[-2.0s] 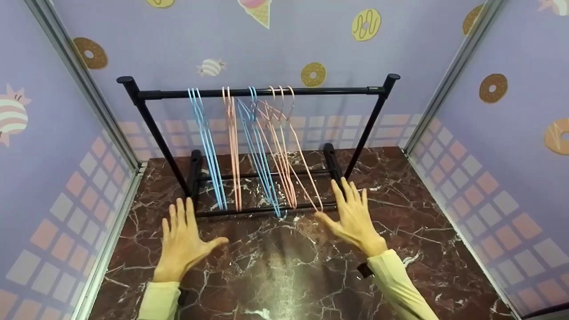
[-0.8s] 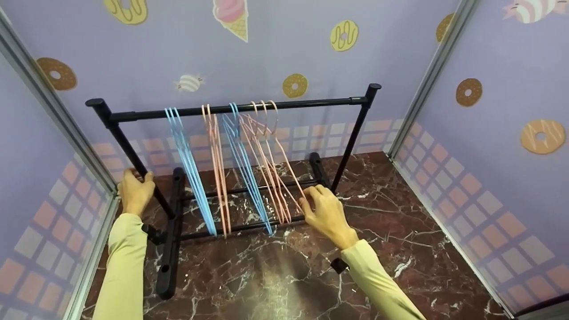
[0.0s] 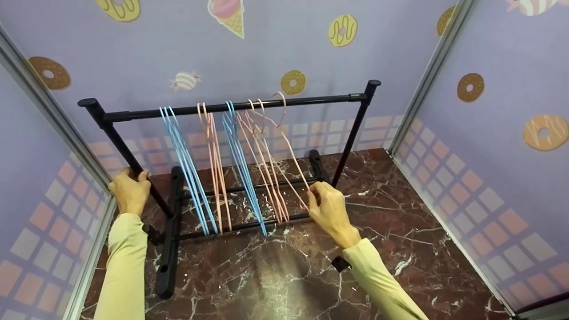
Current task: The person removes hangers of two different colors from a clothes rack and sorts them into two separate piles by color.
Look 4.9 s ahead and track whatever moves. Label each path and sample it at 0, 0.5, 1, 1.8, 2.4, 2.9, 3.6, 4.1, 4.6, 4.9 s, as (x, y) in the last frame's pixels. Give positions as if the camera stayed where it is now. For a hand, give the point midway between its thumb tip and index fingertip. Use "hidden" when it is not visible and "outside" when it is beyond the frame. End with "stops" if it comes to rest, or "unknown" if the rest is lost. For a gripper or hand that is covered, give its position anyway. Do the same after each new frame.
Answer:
pink hanger: (283, 153) (294, 153) (312, 173) (341, 184) (370, 183) (400, 183) (380, 193) (376, 201) (373, 207) (371, 208)
right hand: (307, 190) (322, 202) (339, 218) (368, 233) (383, 236) (388, 236) (386, 234) (386, 239) (386, 243) (386, 244)

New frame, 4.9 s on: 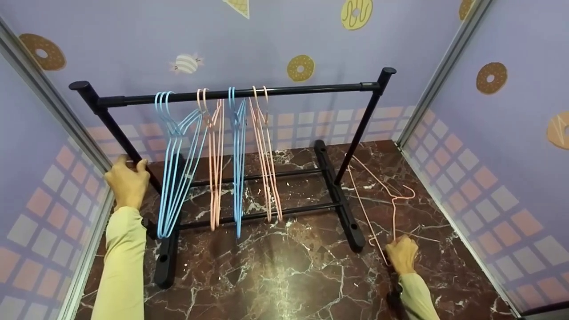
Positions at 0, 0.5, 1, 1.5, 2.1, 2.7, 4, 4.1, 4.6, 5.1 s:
pink hanger: (269, 156) (269, 156) (269, 156) (269, 156) (263, 154) (266, 149) (305, 149) (309, 153) (328, 171) (336, 181)
right hand: (390, 240) (372, 213) (320, 186) (279, 171) (263, 165) (249, 163) (301, 177) (305, 181) (333, 199) (347, 208)

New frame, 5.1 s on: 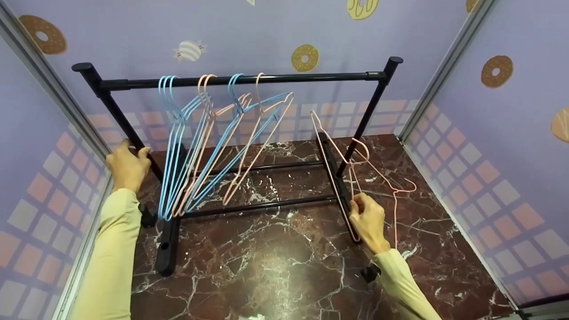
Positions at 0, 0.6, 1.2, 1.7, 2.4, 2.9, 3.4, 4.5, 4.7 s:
pink hanger: (339, 172) (350, 176) (374, 177) (405, 183) (382, 199) (381, 203) (379, 207) stops
right hand: (349, 199) (364, 202) (381, 206) (400, 210) (394, 213) unknown

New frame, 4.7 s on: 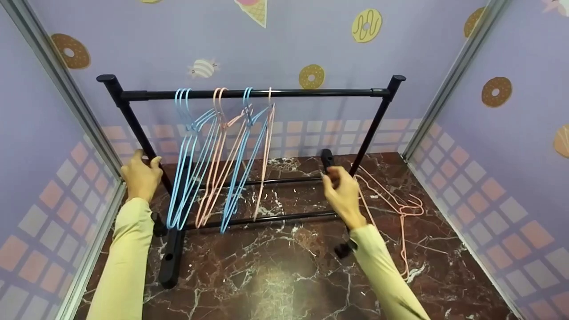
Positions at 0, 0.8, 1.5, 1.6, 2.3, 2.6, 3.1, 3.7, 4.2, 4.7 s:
pink hanger: (266, 156) (266, 156) (272, 155) (274, 155) (291, 147) (294, 153) (318, 168) (343, 183) (364, 187) (387, 201)
right hand: (323, 171) (266, 155) (269, 163) (271, 163) (295, 160) (306, 176) (333, 192) (362, 208) (380, 215) (400, 228)

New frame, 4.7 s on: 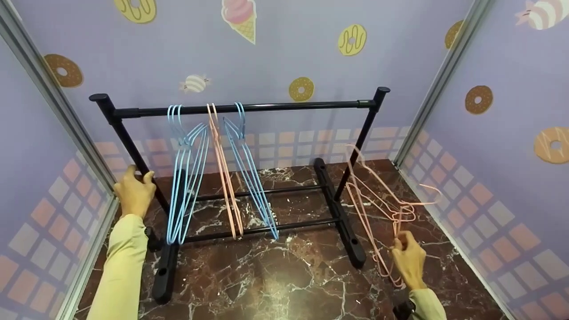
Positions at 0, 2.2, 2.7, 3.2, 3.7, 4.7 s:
pink hanger: (379, 209) (375, 230) stops
blue hanger: (254, 174) (254, 174) (254, 174) (254, 174) (241, 171) (288, 171)

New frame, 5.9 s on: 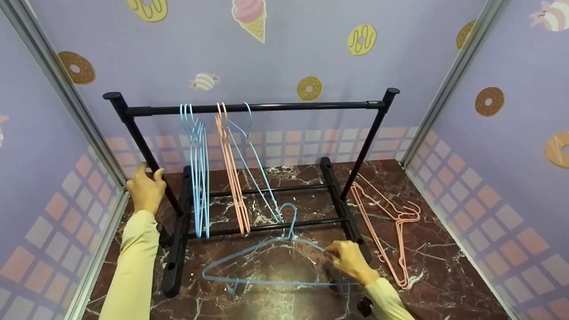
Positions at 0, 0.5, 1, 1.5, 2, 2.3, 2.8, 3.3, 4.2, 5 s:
blue hanger: (284, 262) (285, 292) (289, 283) stops
blue hanger: (254, 169) (254, 169) (254, 169) (254, 169) (254, 169) (254, 169) (252, 167) (256, 158) (287, 181) (294, 240)
right hand: (325, 249) (322, 267) (325, 263) (326, 263) (316, 244) (289, 206) (258, 191) (269, 187) (319, 215) (342, 242)

